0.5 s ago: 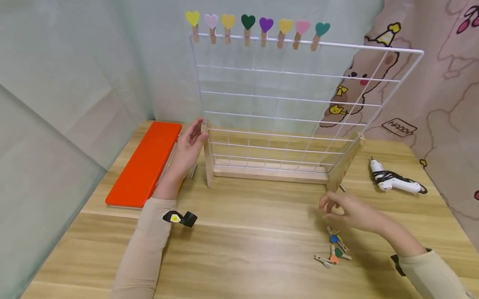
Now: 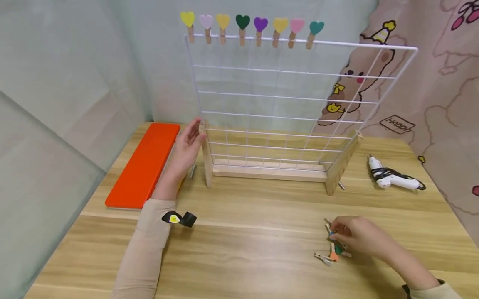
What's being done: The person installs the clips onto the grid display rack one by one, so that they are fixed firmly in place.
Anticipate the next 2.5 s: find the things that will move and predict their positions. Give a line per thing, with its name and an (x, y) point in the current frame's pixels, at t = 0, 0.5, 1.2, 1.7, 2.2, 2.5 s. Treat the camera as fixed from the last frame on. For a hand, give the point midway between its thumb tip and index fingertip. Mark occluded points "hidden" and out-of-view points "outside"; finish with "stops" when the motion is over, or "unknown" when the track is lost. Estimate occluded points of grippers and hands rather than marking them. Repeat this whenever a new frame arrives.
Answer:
blue heart clip: (331, 233) (328, 235) (328, 190) (380, 52) (353, 12) (343, 14)
right hand: (323, 237) (321, 239) (321, 189) (368, 51) (344, 3) (343, 3)

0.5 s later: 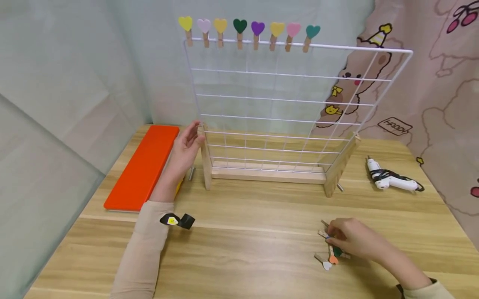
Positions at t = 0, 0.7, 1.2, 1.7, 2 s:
blue heart clip: (326, 237) (324, 191) (374, 56) (347, 16) (338, 18)
right hand: (320, 241) (319, 190) (363, 54) (340, 7) (338, 7)

